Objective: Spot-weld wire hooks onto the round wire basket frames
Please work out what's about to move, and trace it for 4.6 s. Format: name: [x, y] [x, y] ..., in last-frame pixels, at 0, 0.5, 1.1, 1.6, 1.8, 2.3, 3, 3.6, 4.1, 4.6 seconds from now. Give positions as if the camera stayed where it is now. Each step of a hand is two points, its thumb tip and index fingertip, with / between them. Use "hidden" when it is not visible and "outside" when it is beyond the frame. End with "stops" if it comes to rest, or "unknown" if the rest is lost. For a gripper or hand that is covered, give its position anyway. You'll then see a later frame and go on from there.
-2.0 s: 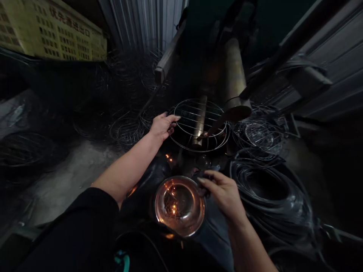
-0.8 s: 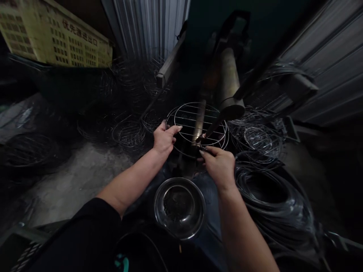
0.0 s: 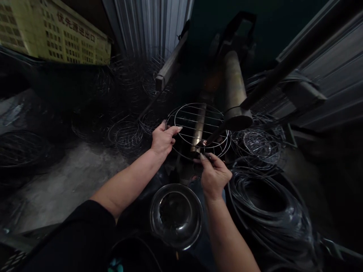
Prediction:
round wire basket frame: [199, 130] [199, 130] [198, 132] [190, 136] [194, 138] [195, 138] [196, 140] [196, 136] [196, 134] [198, 130]
small wire hook: [201, 152] [202, 150] [201, 172] [200, 171] [198, 162] [197, 168] [192, 187] [201, 156] [202, 155] [202, 153]
left hand: [183, 128]/[172, 119] [182, 127]/[168, 120] [181, 117]/[175, 114] [171, 129]/[162, 123] [176, 132]/[167, 126] [178, 134]/[169, 130] [178, 136]/[169, 130] [180, 133]/[170, 129] [180, 132]/[169, 124] [182, 128]/[171, 123]
right hand: [202, 155]/[205, 154] [203, 152]/[205, 151] [204, 172]/[211, 167] [201, 174]/[204, 170] [199, 165]/[202, 164] [198, 170]/[205, 163] [188, 193]/[195, 190] [201, 160]/[201, 157] [201, 157]/[201, 157] [202, 156]/[204, 156]

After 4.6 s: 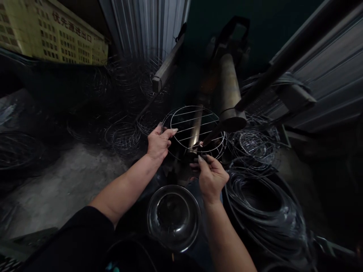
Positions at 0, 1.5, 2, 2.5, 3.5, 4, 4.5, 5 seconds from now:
round wire basket frame: [195, 131] [193, 132] [188, 133] [189, 131] [192, 131] [193, 132] [192, 132] [186, 135]
left hand: [179, 129]/[169, 124] [176, 121]/[169, 115] [170, 126]/[161, 120] [172, 128]/[164, 119] [177, 127]/[168, 120] [176, 127]/[167, 120] [173, 124]/[166, 117] [165, 132]/[154, 123]
right hand: [199, 157]/[201, 157] [199, 159]/[198, 154] [198, 156]/[199, 153] [196, 152]/[196, 151] [200, 154]/[200, 153] [200, 153]/[200, 153] [176, 202]/[173, 197] [168, 214]/[164, 212]

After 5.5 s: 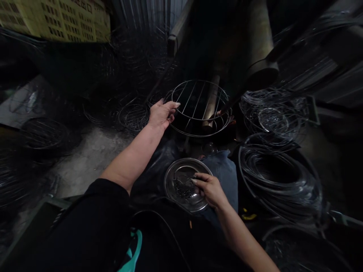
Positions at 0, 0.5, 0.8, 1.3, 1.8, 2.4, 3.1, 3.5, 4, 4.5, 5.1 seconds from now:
round wire basket frame: [199, 106] [198, 106] [198, 106] [204, 107] [207, 103] [206, 102] [208, 99] [209, 100] [208, 101] [208, 103] [202, 104]
small wire hook: [192, 178] [199, 177] [203, 175] [213, 144] [211, 126] [209, 129] [213, 124] [215, 120] [217, 119] [226, 130] [209, 120]
left hand: [179, 103]/[166, 97] [178, 104]/[167, 97] [179, 103]/[169, 99] [185, 105]/[172, 98] [190, 103]/[176, 93] [189, 104]/[177, 93] [190, 101]/[178, 90] [190, 100]/[177, 90] [191, 98]/[177, 92] [190, 90]/[183, 87] [182, 98]/[170, 92]
right hand: [192, 179]/[191, 176] [198, 176]/[202, 177] [201, 174]/[205, 173] [215, 145]/[214, 144] [213, 127]/[213, 127] [208, 130]/[207, 130] [214, 126]/[215, 125] [215, 122]/[216, 122] [218, 119]/[217, 120] [226, 131]/[229, 127] [209, 122]/[207, 121]

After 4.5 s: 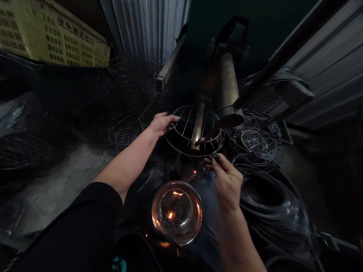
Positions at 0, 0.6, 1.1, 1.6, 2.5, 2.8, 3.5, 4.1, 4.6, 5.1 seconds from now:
round wire basket frame: [195, 129] [190, 130] [189, 128] [195, 129] [196, 128] [196, 130] [188, 131] [188, 130] [193, 127] [197, 127]
small wire hook: [212, 157] [196, 147] [195, 147] [202, 150] [205, 147] hidden hidden hidden hidden hidden
small wire hook: hidden hidden hidden hidden hidden hidden [175, 209] [198, 156] [200, 148] [201, 151]
left hand: [179, 118]/[173, 114] [171, 124]/[161, 117] [171, 124]/[162, 116] [178, 124]/[171, 115] [178, 124]/[168, 117] [173, 120]/[169, 121] [168, 132]/[158, 123] [170, 130]/[160, 120] [176, 129]/[164, 116] [180, 127]/[171, 115]
right hand: [212, 158]/[215, 154] [195, 150]/[194, 147] [194, 149]/[192, 148] [202, 152]/[202, 151] [204, 147]/[205, 148] [196, 175]/[195, 172] [174, 209]/[172, 205] [198, 162]/[197, 159] [201, 150]/[198, 150] [202, 153]/[201, 153]

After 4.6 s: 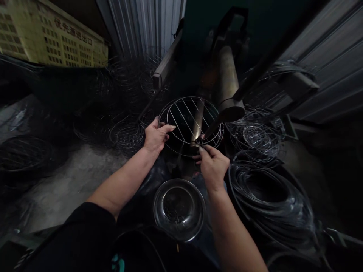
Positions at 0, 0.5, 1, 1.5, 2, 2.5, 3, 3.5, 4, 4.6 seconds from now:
small wire hook: hidden hidden hidden hidden hidden hidden [177, 208] [197, 183] [202, 147] [203, 146]
left hand: [175, 127]/[162, 114] [179, 125]/[170, 113] [178, 122]/[167, 113] [179, 121]/[168, 113] [179, 122]/[169, 113] [168, 112]/[162, 112] unknown
right hand: [200, 148]/[198, 147] [201, 150]/[201, 151] [201, 148]/[200, 147] [203, 148]/[201, 145] [204, 146]/[202, 146] [185, 187]/[183, 185] [176, 210]/[175, 208] [198, 183]/[198, 179] [204, 149]/[202, 147] [205, 148]/[205, 147]

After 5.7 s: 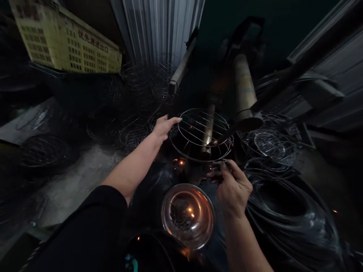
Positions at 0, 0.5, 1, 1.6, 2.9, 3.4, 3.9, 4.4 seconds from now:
round wire basket frame: [202, 132] [198, 136] [196, 136] [203, 133] stops
small wire hook: [222, 162] [205, 155] [205, 155] [214, 153] [215, 151] hidden hidden hidden
left hand: [181, 119]/[174, 115] [186, 134]/[178, 110] [187, 146]/[198, 128] [194, 143]/[206, 127] [195, 140]/[205, 125] [197, 141]/[205, 124] [196, 142]/[204, 123] [199, 145]/[202, 122]
right hand: [223, 164]/[225, 161] [204, 158]/[204, 156] [205, 156]/[204, 155] [216, 155]/[215, 154] [216, 152]/[217, 152] [207, 176]/[206, 172] [178, 219]/[174, 216] [211, 218]/[210, 219]

